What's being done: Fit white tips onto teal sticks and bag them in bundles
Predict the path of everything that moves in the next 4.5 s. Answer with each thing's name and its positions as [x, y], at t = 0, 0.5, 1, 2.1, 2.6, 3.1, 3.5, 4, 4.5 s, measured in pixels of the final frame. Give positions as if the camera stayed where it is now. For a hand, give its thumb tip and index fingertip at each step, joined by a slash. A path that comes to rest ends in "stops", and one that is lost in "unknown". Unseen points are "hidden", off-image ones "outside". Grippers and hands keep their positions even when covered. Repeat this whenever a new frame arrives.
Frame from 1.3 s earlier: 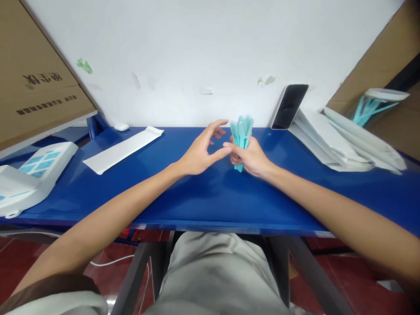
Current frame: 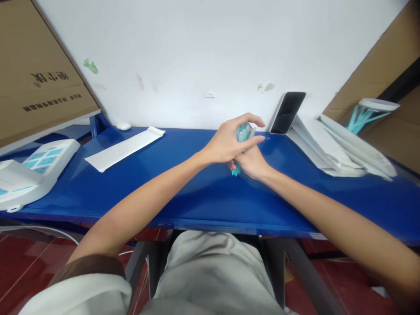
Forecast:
bundle of teal sticks: [240, 147] [242, 146] [244, 147] [238, 159] [233, 160] [232, 163] [231, 165] [229, 156] [231, 154]
white padded mailer bag: [126, 149] [124, 146] [146, 145] [193, 167] [196, 166] [198, 171] [195, 173] [192, 168] [200, 167]
left hand: [270, 138]/[266, 128] [163, 136]/[150, 125] [167, 146]/[157, 136] [207, 171]/[209, 158] [204, 159]/[212, 156] [225, 178]/[217, 165] [223, 173]/[218, 172] [220, 167]/[213, 166] [229, 164]/[225, 165]
right hand: [223, 155]/[232, 146] [224, 146]/[237, 153] [225, 146]/[237, 151] [243, 159]/[239, 162] [238, 156]/[233, 157] [230, 161]/[225, 159] [236, 163]/[229, 157] [236, 137]/[224, 139] [233, 137]/[225, 126]

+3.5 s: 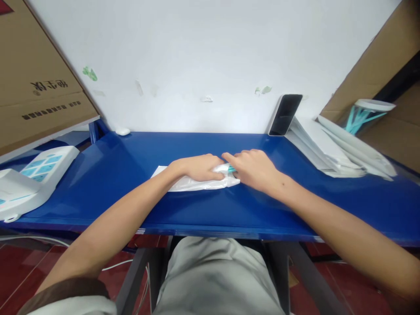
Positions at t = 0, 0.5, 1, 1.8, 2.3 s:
bundle of teal sticks: [232, 169] [230, 160] [231, 158] hidden hidden
white padded mailer bag: [196, 179] [193, 173] [201, 172] [201, 119] [226, 129]
left hand: [224, 178]/[219, 176] [220, 171]/[214, 170] [230, 168]/[226, 169] [191, 117]/[196, 115] [219, 134]/[213, 135]
right hand: [237, 167]/[229, 161] [236, 141]/[225, 143] [233, 141]/[224, 130] [213, 169]/[212, 146] [229, 154]/[219, 142]

